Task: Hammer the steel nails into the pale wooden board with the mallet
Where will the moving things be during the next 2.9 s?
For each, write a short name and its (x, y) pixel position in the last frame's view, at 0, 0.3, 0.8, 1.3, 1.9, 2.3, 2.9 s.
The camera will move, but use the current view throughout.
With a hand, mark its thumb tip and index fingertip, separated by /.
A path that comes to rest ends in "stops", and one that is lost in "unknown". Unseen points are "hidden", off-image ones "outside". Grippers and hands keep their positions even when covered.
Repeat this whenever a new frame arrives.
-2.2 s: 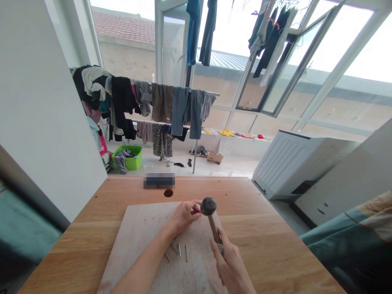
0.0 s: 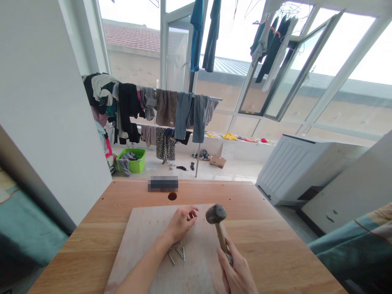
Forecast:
black mallet with wooden handle: (219, 230) (218, 234) (217, 240) stops
left hand: (195, 219)/(200, 213) (193, 220)/(201, 211) (191, 235)/(191, 226) (188, 257)/(189, 247) (191, 217)/(195, 216) (188, 217)/(189, 218) (187, 220)/(190, 218)

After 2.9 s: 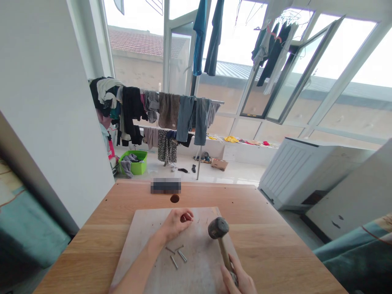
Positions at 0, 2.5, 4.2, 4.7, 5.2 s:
black mallet with wooden handle: (222, 245) (209, 246) hidden hidden (199, 241)
left hand: (190, 223)/(193, 221) (182, 221)/(183, 221) (176, 220)/(177, 221) (174, 219)/(175, 222) (173, 221)/(176, 217)
right hand: (220, 265)/(219, 254) (211, 264)/(206, 254) unknown

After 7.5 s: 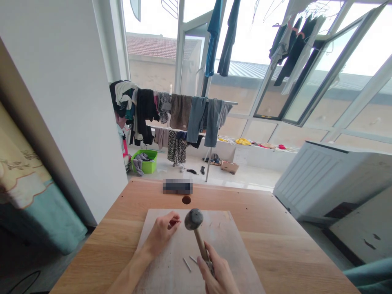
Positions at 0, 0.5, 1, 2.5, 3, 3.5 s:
black mallet with wooden handle: (198, 237) (191, 232) (191, 232) hidden hidden (193, 235)
steel nail: (187, 265) (187, 265) (187, 265) (169, 217) (169, 223) (168, 222)
left hand: (180, 222)/(180, 223) (179, 225)/(183, 222) (178, 224)/(183, 222) (171, 220)/(174, 219) (172, 223)/(176, 222) (170, 224)/(176, 219)
right hand: (199, 255)/(197, 246) (191, 248)/(187, 239) (189, 247)/(187, 238) unknown

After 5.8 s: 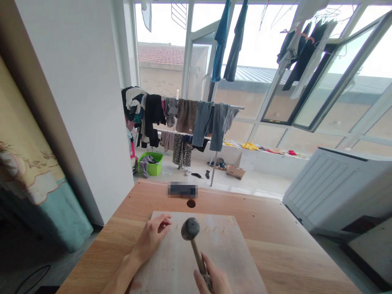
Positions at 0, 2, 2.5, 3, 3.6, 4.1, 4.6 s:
black mallet with wooden handle: (195, 247) (317, 283) (333, 290) (252, 281) stops
pale wooden board: (195, 259) (264, 265) (274, 271) (208, 261) stops
steel nail: (168, 224) (236, 224) (236, 224) (236, 224) hidden hidden hidden
left hand: (168, 225)/(173, 220) outside/(230, 285) outside/(242, 277) (172, 252)/(174, 242) (190, 219)/(191, 215) (199, 224)/(203, 222) unknown

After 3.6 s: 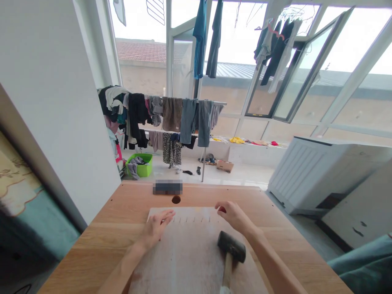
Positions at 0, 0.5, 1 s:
left hand: (172, 215)/(175, 211) (182, 219)/(186, 217) unknown
right hand: (212, 213)/(212, 210) (200, 218)/(200, 213) (192, 215)/(192, 219)

